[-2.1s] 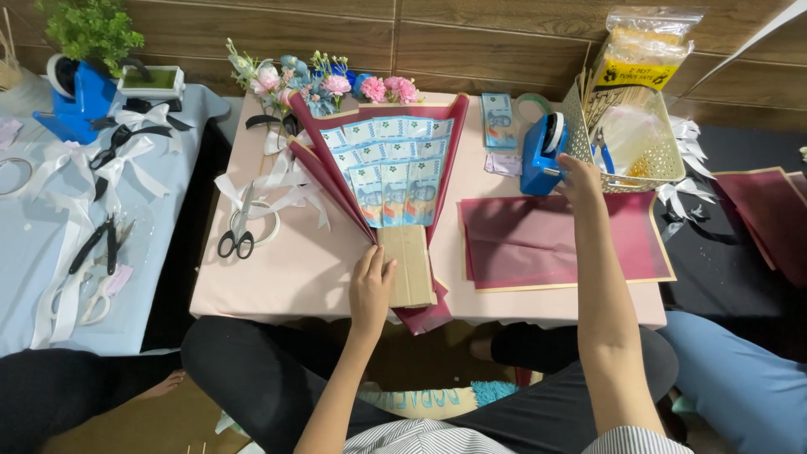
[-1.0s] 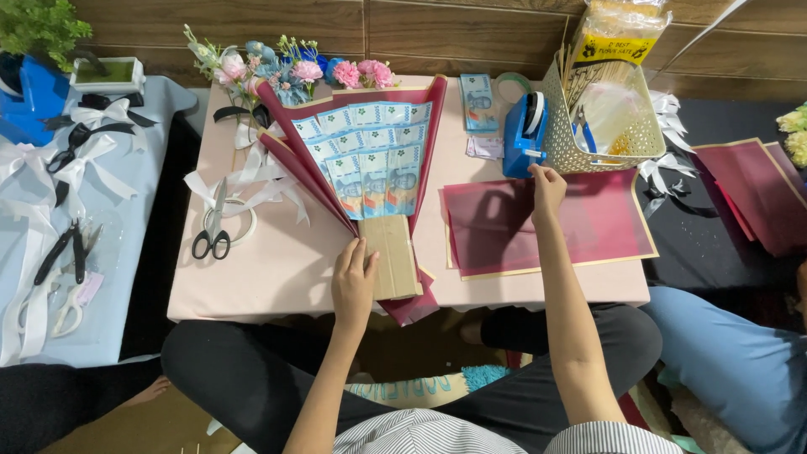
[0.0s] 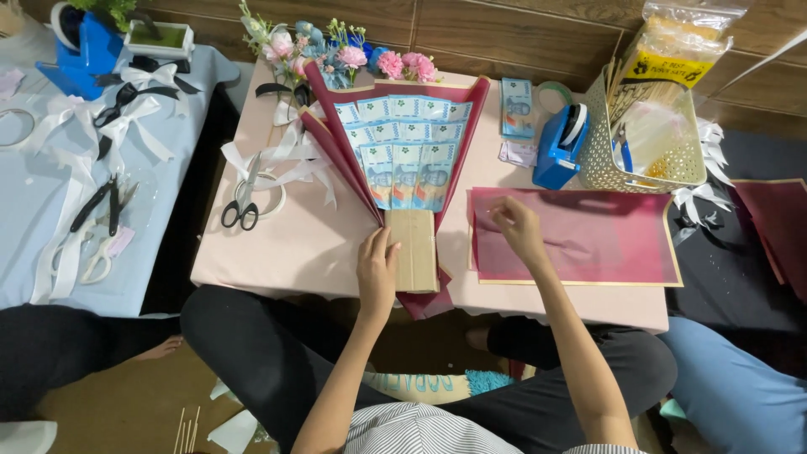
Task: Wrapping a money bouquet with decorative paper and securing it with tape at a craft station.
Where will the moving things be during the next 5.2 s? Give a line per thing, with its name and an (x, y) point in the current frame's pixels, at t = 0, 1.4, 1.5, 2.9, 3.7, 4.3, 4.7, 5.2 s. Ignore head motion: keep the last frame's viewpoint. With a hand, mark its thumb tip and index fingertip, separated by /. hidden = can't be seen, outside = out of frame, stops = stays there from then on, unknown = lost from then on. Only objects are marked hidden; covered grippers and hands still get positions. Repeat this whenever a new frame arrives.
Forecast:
left hand: (399, 245)/(388, 226) (387, 245)/(356, 225) (387, 246)/(357, 225) (391, 244)/(355, 220) (390, 242)/(369, 218) (390, 243)/(370, 219) stops
right hand: (489, 217)/(487, 209) (381, 232)/(371, 179) (382, 232)/(373, 178) (391, 227)/(372, 180) (396, 229)/(384, 180) (396, 226)/(371, 181) (398, 229)/(384, 178) (405, 230)/(386, 180)

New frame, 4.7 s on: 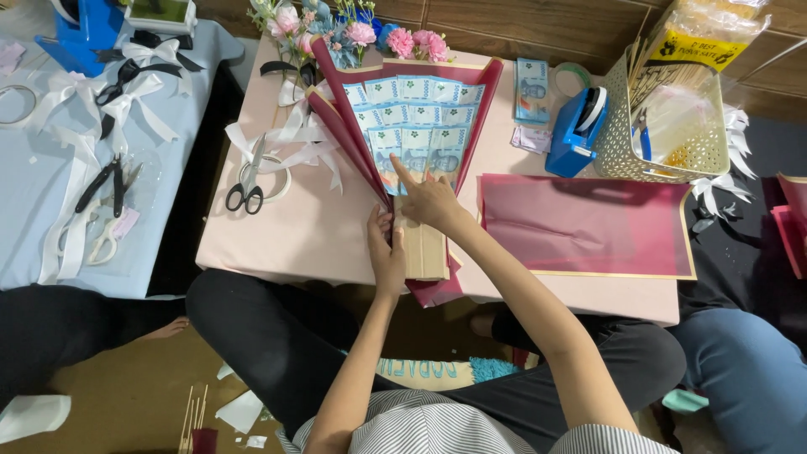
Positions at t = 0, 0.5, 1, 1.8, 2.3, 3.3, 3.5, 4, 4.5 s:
money bouquet in maroon wrapping paper: (414, 161) (413, 162) (413, 162) (416, 165) (421, 159) (446, 94) (391, 96) (389, 100) (388, 113)
left hand: (398, 227)/(376, 204) (395, 227)/(381, 207) (396, 228)/(376, 206) (422, 215)/(386, 200) (435, 214)/(381, 180) (477, 227)/(453, 188) (463, 225)/(442, 190) (450, 214)/(415, 181) (421, 210)/(397, 182)
right hand: (405, 213)/(391, 160) (412, 215)/(394, 163) (402, 217)/(395, 163) (434, 229)/(446, 221) (436, 240)/(445, 224) (451, 240)/(489, 202) (443, 261)/(472, 218) (432, 273)/(439, 236) (595, 147)/(596, 139)

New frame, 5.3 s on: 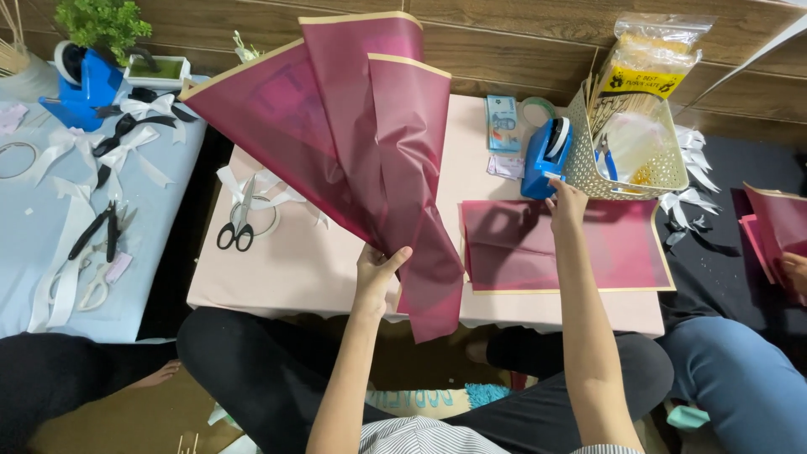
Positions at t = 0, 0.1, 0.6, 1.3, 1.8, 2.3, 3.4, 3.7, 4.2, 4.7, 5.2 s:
money bouquet in maroon wrapping paper: (372, 158) (370, 159) (377, 153) (394, 146) (395, 149) (387, 148) (344, 124) (421, 151) (446, 174) (438, 188) (434, 199)
left hand: (411, 248)/(388, 229) (411, 246)/(388, 228) (416, 248)/(385, 228) (425, 255)/(376, 224) (432, 262)/(374, 226) (433, 260)/(371, 221) (408, 244)/(341, 215) (420, 267)/(404, 232) (364, 218)/(396, 199) (332, 134)/(375, 155) (300, 90)/(344, 102)
right hand: (550, 177)/(555, 184) (546, 178)/(551, 185) (548, 188)/(551, 189) (443, 245)/(435, 235) (428, 248)/(424, 197) (417, 247)/(427, 183) (426, 244)/(433, 214) (424, 245)/(432, 215) (446, 242)/(447, 232) (432, 253)/(441, 242) (440, 261)/(446, 256)

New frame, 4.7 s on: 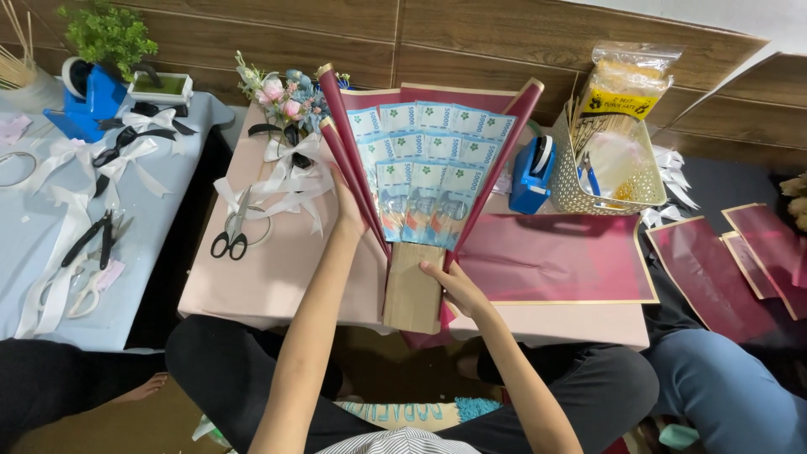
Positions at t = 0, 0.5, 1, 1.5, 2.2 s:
money bouquet in maroon wrapping paper: (424, 199) (420, 209) (427, 191) (407, 200) (407, 205)
left hand: (322, 145)/(363, 166) (292, 103)/(334, 115) (387, 230)/(381, 222) (398, 269)/(385, 255) (379, 279)/(360, 255)
right hand: (416, 261)/(426, 251) (425, 269)/(432, 266) (423, 242)/(428, 240) (408, 273)/(414, 269) (418, 293)/(430, 290)

